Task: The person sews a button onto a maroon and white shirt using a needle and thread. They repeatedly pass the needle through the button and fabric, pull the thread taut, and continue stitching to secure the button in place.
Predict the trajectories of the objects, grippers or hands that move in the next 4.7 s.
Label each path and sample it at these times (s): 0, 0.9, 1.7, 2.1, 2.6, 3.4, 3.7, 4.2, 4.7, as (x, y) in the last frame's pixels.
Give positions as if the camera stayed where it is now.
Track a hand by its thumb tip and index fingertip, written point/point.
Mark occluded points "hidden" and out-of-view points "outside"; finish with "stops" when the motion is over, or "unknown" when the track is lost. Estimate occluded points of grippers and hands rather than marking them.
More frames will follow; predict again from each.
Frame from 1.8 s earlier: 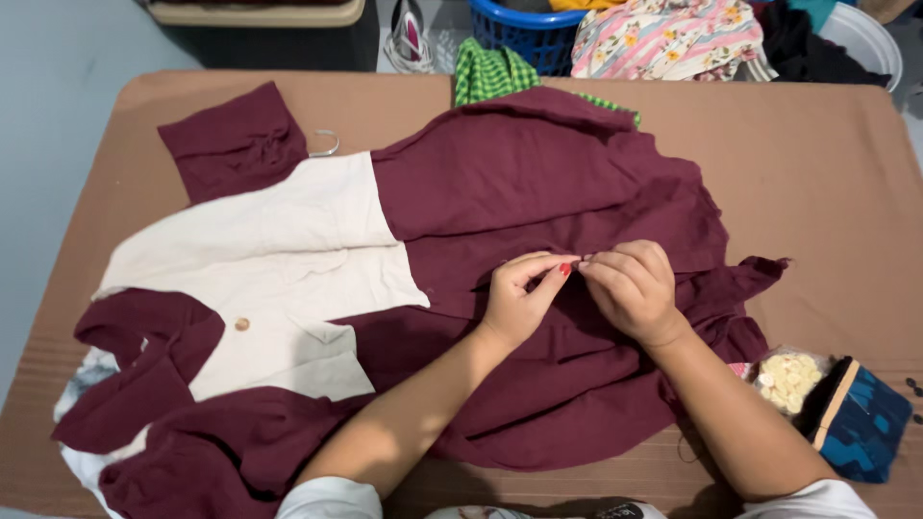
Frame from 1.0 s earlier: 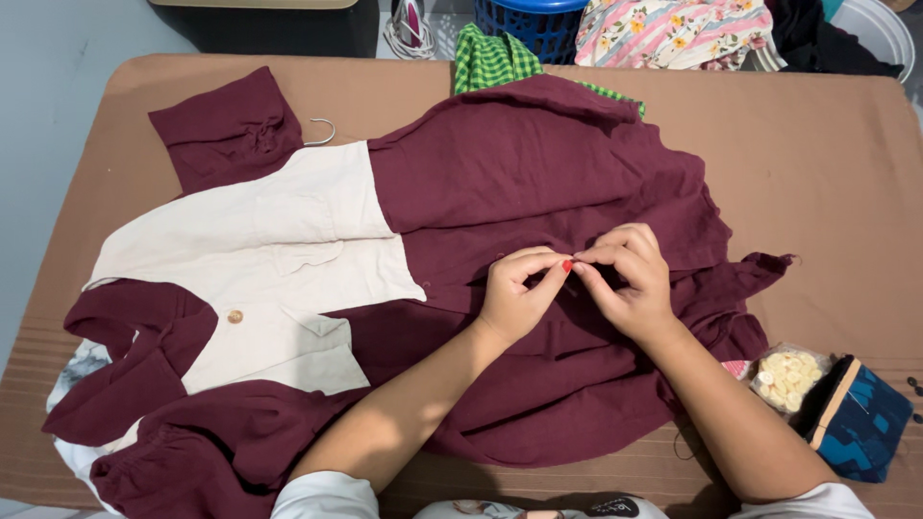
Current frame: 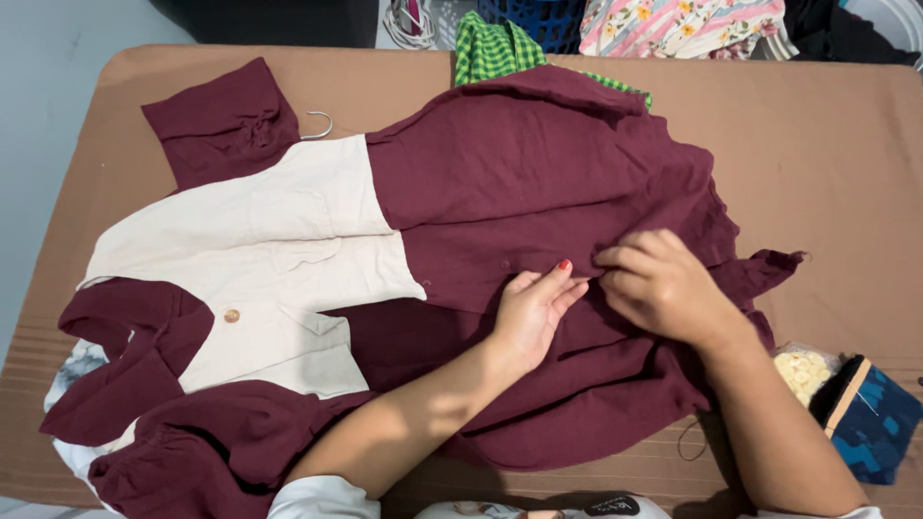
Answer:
sewing needle with thread: (596, 264) (626, 264) (584, 274) (611, 240) (614, 266) (619, 265) (619, 264) (625, 276) (616, 253)
left hand: (561, 261)/(558, 275) (572, 270)/(578, 270) (560, 251)/(550, 276) (572, 254)/(579, 253) (560, 264)/(566, 259) (576, 269)/(572, 261) (579, 266)/(573, 265) (566, 257)/(582, 279) (571, 270)/(582, 284)
right hand: (611, 293)/(613, 282) (633, 267)/(635, 257) (599, 285)/(599, 275) (619, 262)/(621, 251) (627, 287)/(624, 276) (631, 269)/(628, 263) (630, 271)/(629, 265) (639, 284)/(639, 278) (625, 254)/(625, 250)

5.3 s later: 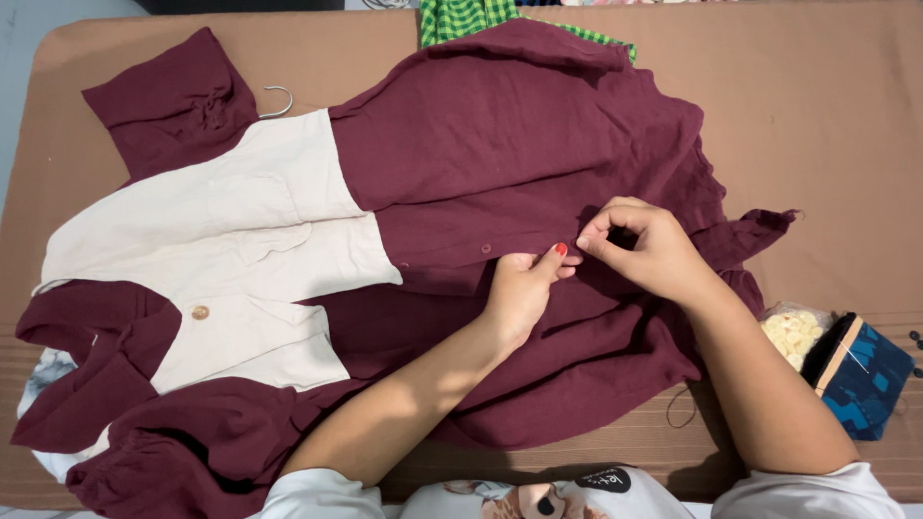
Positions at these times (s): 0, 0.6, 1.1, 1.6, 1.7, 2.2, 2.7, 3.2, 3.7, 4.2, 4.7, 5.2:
maroon and white shirt: (423, 258) (423, 257) (432, 256) (441, 245) (447, 249) (454, 264) (451, 262) (439, 258) stops
sewing needle with thread: (577, 242) (570, 241) (642, 204) (825, 313) (841, 336) outside (884, 343) (896, 318) (611, 252) (575, 237) (569, 233) (598, 198)
left hand: (560, 247)/(574, 263) (559, 247)/(571, 258) (563, 238)/(568, 253) (574, 224)/(571, 238) (577, 228)/(572, 240) (578, 242)/(572, 254) (581, 242)/(576, 253) (571, 239)/(568, 246) (571, 242)/(570, 245) (560, 238)/(561, 245) (567, 252)/(564, 225) (561, 237)/(556, 231)
right hand: (585, 244)/(587, 240) (580, 242)/(587, 239) (665, 211)/(652, 208) (837, 322)/(831, 312) (852, 347)/(854, 337) outside (894, 357)/(905, 347) (909, 326)/(908, 324) (622, 261)/(623, 243) (580, 255)/(578, 239) (579, 242)/(579, 235) (608, 225)/(597, 213)

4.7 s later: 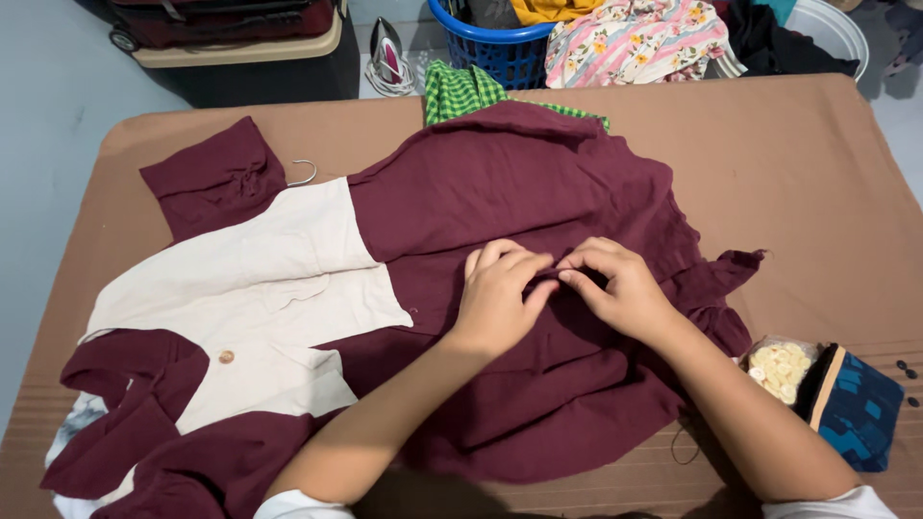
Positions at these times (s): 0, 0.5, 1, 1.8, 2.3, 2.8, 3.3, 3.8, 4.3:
sewing needle with thread: (557, 268) (581, 235) (564, 269) (560, 271) (560, 287) stops
right hand: (567, 276)/(566, 270) (591, 259)/(580, 248) (577, 278)/(575, 269) (572, 282)/(571, 271) (568, 289)/(570, 291) (567, 290)/(568, 291) (566, 290)/(567, 291) (566, 290)/(569, 287) (581, 288)/(591, 277)

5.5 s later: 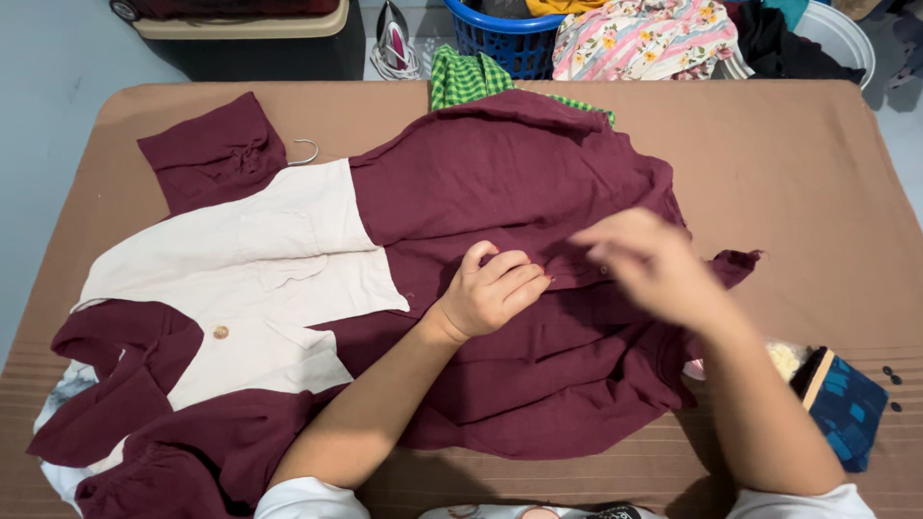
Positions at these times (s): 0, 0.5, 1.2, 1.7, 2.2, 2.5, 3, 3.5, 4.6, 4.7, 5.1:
sewing needle with thread: (574, 241) (589, 237) (629, 206) (691, 193) (704, 173) (580, 249) (557, 270) (554, 271) (550, 270) (549, 271) (538, 266)
right hand: (601, 255)/(585, 237) (591, 263)/(591, 253) (620, 235)/(622, 224) (695, 194)/(704, 202) (715, 188)/(720, 179) (599, 257)/(593, 246) (577, 275)/(566, 267) (579, 278)/(562, 269) (571, 272)/(568, 265) (563, 273)/(563, 265) (549, 279)/(541, 269)

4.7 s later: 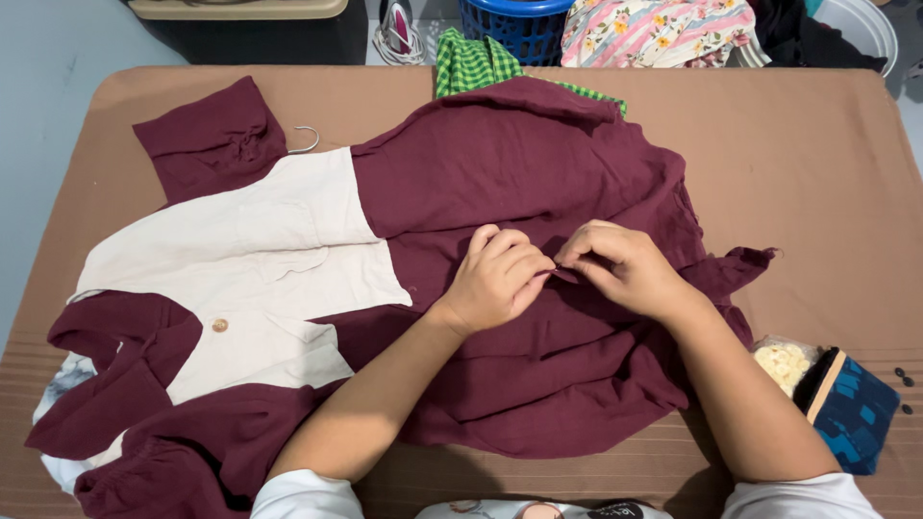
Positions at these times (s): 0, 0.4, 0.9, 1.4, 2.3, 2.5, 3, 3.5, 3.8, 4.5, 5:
sewing needle with thread: (557, 264) (546, 259) (546, 255) (541, 255) (548, 249) (551, 247) (548, 245) (572, 250) (669, 365) (571, 245) (541, 307)
left hand: (546, 277)/(548, 266) (543, 265)/(543, 260) (537, 255)/(535, 251) (536, 256)/(537, 253) (538, 255)/(537, 254) (539, 256)/(538, 253) (538, 256)/(538, 255) (538, 257)/(537, 253) (537, 255)/(535, 251) (535, 249)/(533, 248) (534, 246)/(535, 246)
right hand: (571, 266)/(571, 258) (557, 272)/(549, 263) (555, 272)/(560, 260) (553, 269)/(551, 260) (559, 253)/(551, 244) (565, 246)/(556, 238) (563, 266)/(556, 245) (589, 254)/(588, 254) (700, 362)/(701, 364) (558, 272)/(563, 263) (550, 316)/(549, 309)

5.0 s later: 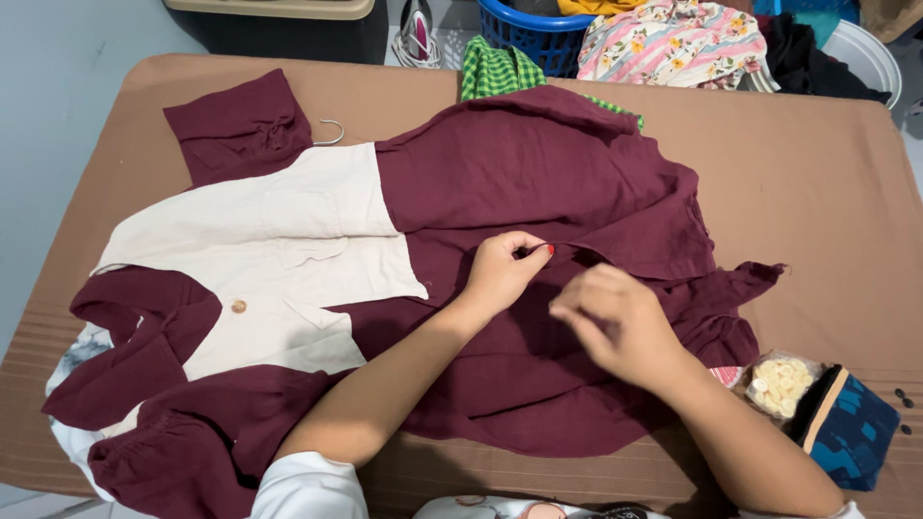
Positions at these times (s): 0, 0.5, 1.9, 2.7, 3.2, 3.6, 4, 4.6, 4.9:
sewing needle with thread: (557, 306) (555, 377) (565, 258) (563, 260) (567, 266) (570, 258) (630, 228) (585, 241) (596, 235)
left hand: (548, 250)/(548, 250) (547, 249)/(546, 248) (551, 255)/(554, 250) (552, 259)/(551, 254) (559, 265)/(562, 256) (560, 273)/(565, 262) (563, 277)/(566, 271) stops
right hand: (565, 316)/(564, 308) (567, 394)/(559, 380) (579, 270)/(575, 259) (574, 269)/(575, 262) (573, 270)/(580, 267) (585, 267)/(587, 256) (649, 220)/(645, 225) (591, 276)/(582, 257) (597, 260)/(596, 253)

